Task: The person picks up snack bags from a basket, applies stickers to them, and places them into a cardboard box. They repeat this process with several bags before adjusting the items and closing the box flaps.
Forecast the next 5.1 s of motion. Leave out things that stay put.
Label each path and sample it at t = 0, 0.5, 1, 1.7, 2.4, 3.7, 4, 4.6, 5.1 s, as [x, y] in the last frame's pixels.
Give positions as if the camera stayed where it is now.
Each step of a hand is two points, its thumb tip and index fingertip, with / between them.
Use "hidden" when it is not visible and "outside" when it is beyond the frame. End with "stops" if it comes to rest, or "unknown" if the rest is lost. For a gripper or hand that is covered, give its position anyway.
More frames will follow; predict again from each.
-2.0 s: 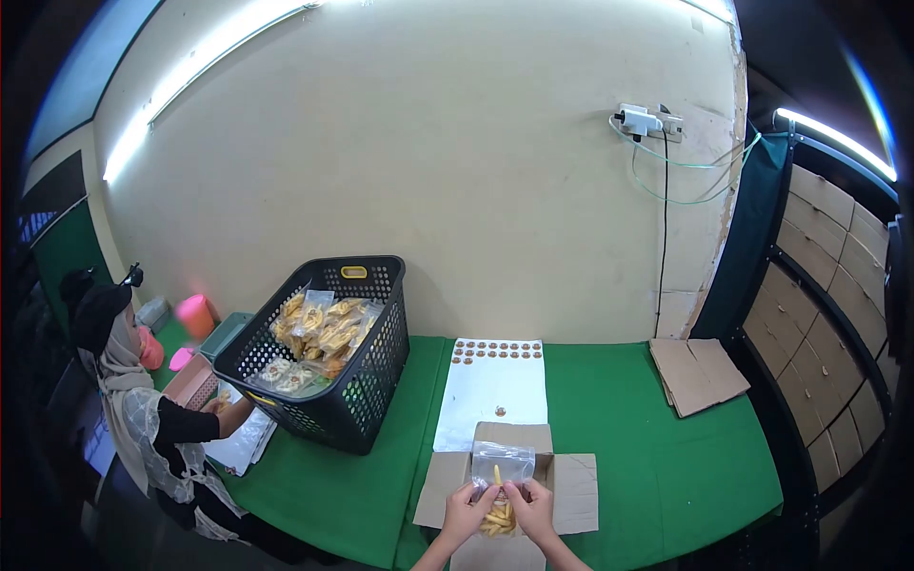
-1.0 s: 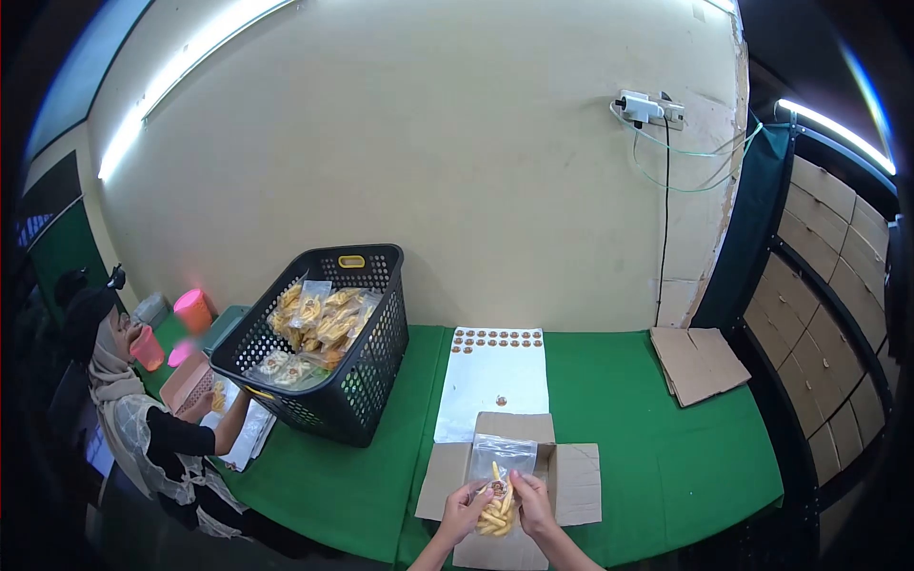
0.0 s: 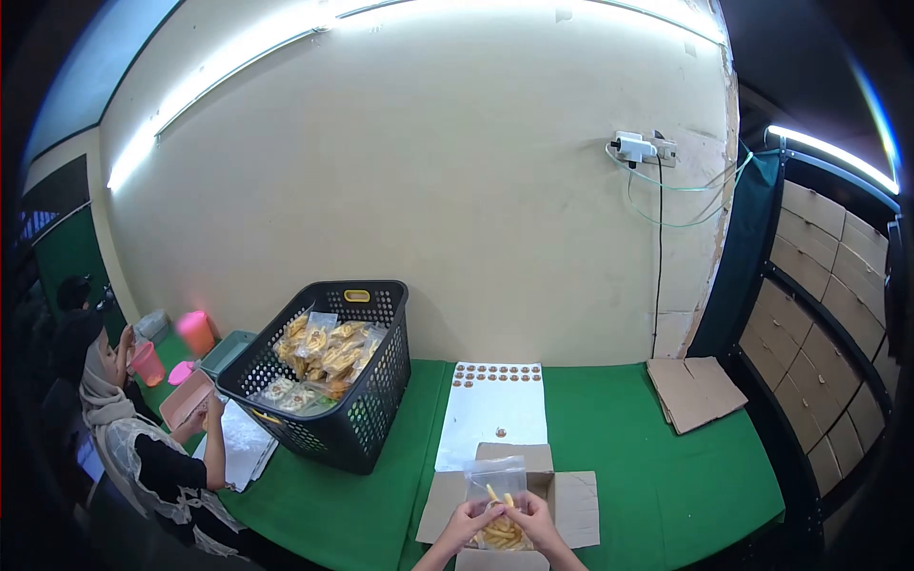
clear bag of yellow snack sticks: [498, 504] [492, 499] [505, 489] [520, 494] [508, 502] [499, 510] [493, 508] [460, 492] [463, 497]
left hand: [497, 506]/[501, 504] [487, 491]/[487, 496] [504, 493]/[502, 484] [521, 508]/[517, 498] [502, 501]/[504, 498] [484, 500]/[488, 501] [478, 497]/[483, 499] [455, 474]/[453, 479] [459, 474]/[457, 477]
right hand: [505, 506]/[506, 502] [492, 504]/[498, 494] [512, 491]/[515, 488] [532, 491]/[528, 498] [516, 495]/[514, 502] [501, 521]/[505, 507] [510, 504]/[515, 493] [474, 498]/[483, 503] [488, 514]/[493, 519]

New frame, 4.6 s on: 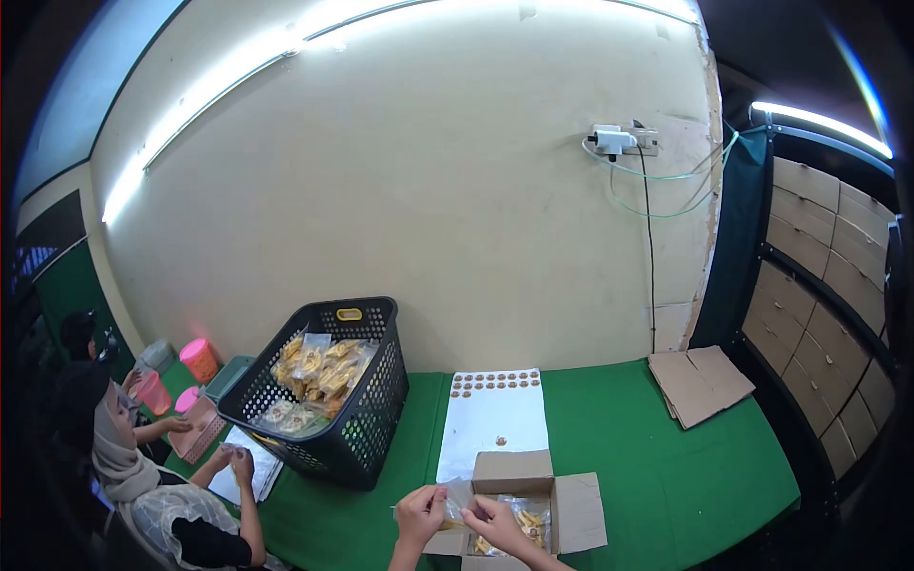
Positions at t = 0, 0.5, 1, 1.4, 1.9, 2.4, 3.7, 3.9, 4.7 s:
clear bag of yellow snack sticks: [448, 507] [453, 511] [538, 487] [552, 457] [560, 442] [566, 431] [479, 525] [430, 533] [426, 502]
left hand: [442, 490]/[441, 495] [448, 489]/[447, 492] [502, 516]/[502, 508] [493, 514]/[495, 510] unknown
right hand: [462, 513]/[473, 517] [480, 527]/[486, 531] [510, 513]/[518, 508] [548, 484]/[563, 470] [557, 461]/[577, 457] [561, 442]/[566, 449] [480, 519]/[488, 509] [450, 519]/[461, 519] [442, 531]/[452, 528]

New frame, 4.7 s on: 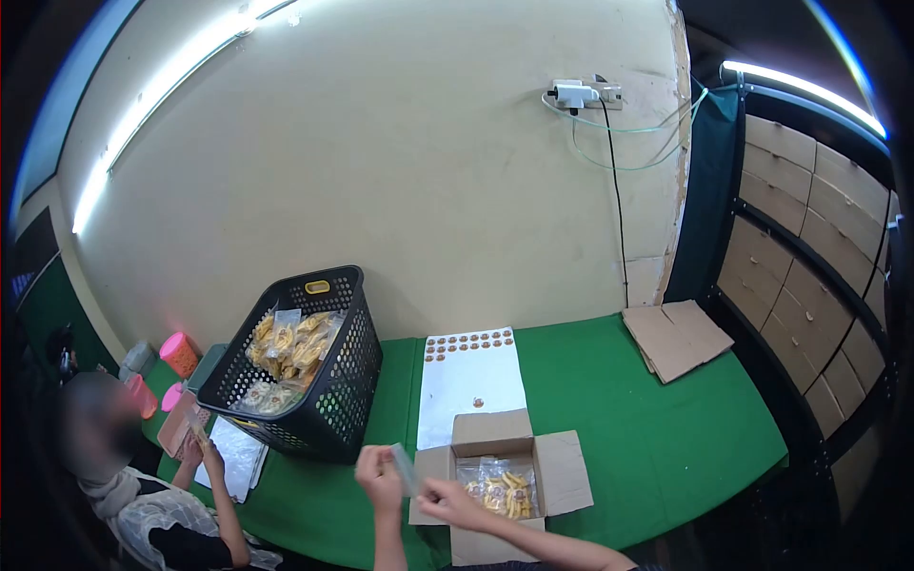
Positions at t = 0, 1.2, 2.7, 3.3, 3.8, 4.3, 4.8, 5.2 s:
clear bag of yellow snack sticks: [401, 470] [438, 491] [478, 470] [481, 459] [501, 454] [491, 466] stops
left hand: [389, 448]/[388, 450] [433, 460]/[435, 467] [465, 478]/[473, 494] [468, 479]/[472, 497] [483, 483]/[482, 482] [468, 473]/[454, 464] [480, 478]/[470, 459] [489, 490]/[479, 468]
right hand: [421, 499]/[431, 495] [442, 485]/[458, 488] [485, 470]/[484, 487] [487, 475]/[483, 481] [501, 466]/[498, 461] [516, 473]/[510, 476] [518, 475]/[510, 478] [489, 490]/[498, 467]

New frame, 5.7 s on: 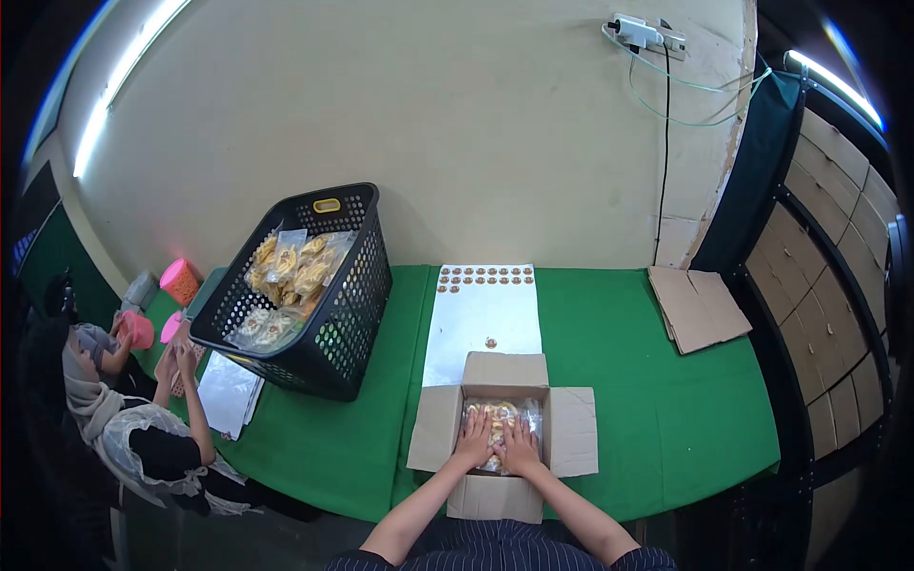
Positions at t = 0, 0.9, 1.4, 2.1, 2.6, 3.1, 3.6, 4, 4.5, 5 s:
clear bag of yellow snack sticks: [503, 417] [475, 415] stops
clear bag of yellow snack sticks: [314, 267] [314, 267] [314, 267] [314, 267] [320, 264] [294, 230] [386, 356] [505, 419] [508, 428] [504, 435]
left hand: [497, 445]/[488, 413] [367, 438]/[371, 427] [246, 362]/[239, 347] [263, 371]/[252, 352] [272, 374]/[260, 355] [284, 371]/[269, 361] [278, 370]/[263, 360] [286, 383]/[266, 367] [457, 466]/[450, 439] [492, 448]/[489, 457]
right hand: [493, 446]/[506, 421] [510, 438]/[513, 430] [489, 402]/[485, 402] [275, 266]/[282, 263] [316, 278]/[348, 254] [306, 240]/[303, 244] [395, 378]/[397, 369] [501, 442]/[511, 428] [506, 450]/[516, 436] [516, 447]/[515, 442]

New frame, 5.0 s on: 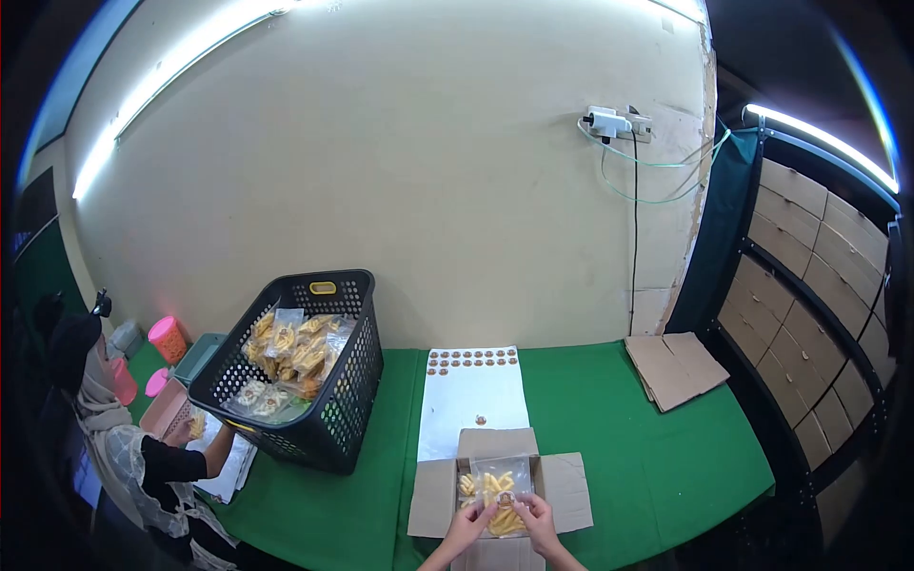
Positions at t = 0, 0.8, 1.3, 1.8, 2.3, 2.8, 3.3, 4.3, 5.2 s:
clear bag of yellow snack sticks: [503, 497] [501, 478] [495, 477] [499, 475] [500, 460] [498, 462] [501, 471] [492, 480] [496, 480]
left hand: [493, 508]/[491, 516] [496, 489]/[485, 502] [486, 477]/[486, 479] [493, 478]/[494, 477] [492, 467]/[493, 466] [489, 473]/[493, 469] [491, 485]/[491, 484] [485, 485]/[487, 484] [493, 492]/[493, 486]
right hand: [515, 505]/[513, 502] [510, 482]/[506, 479] [499, 479]/[497, 477] [505, 473]/[498, 472] [502, 469]/[498, 462] [504, 469]/[500, 459] [505, 483]/[501, 475] [490, 490]/[489, 479] [499, 480]/[495, 475]

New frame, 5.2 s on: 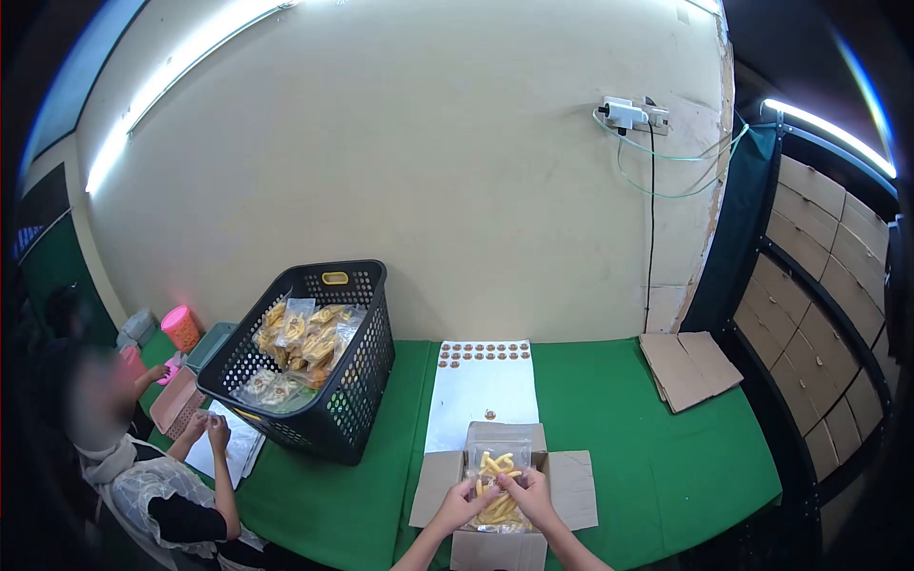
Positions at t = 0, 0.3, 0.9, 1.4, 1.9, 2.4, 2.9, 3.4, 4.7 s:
clear bag of yellow snack sticks: [498, 477] [494, 476] [487, 493] [439, 487] [438, 482] [496, 490] [442, 481] [469, 481] [501, 490]
left hand: [494, 489]/[495, 483] [480, 478]/[484, 479] [476, 474]/[475, 473] [452, 460]/[450, 463] [442, 455]/[441, 456] [488, 476]/[488, 473] [451, 456]/[451, 459] [468, 461]/[464, 450] [492, 509]/[473, 488]
right hand: [500, 478]/[497, 472] [499, 481]/[495, 475] [484, 484]/[493, 476] [468, 487]/[478, 487] [477, 498]/[480, 503] [502, 470]/[514, 465] [466, 488]/[479, 490] [503, 478]/[498, 480] [517, 510]/[530, 495]

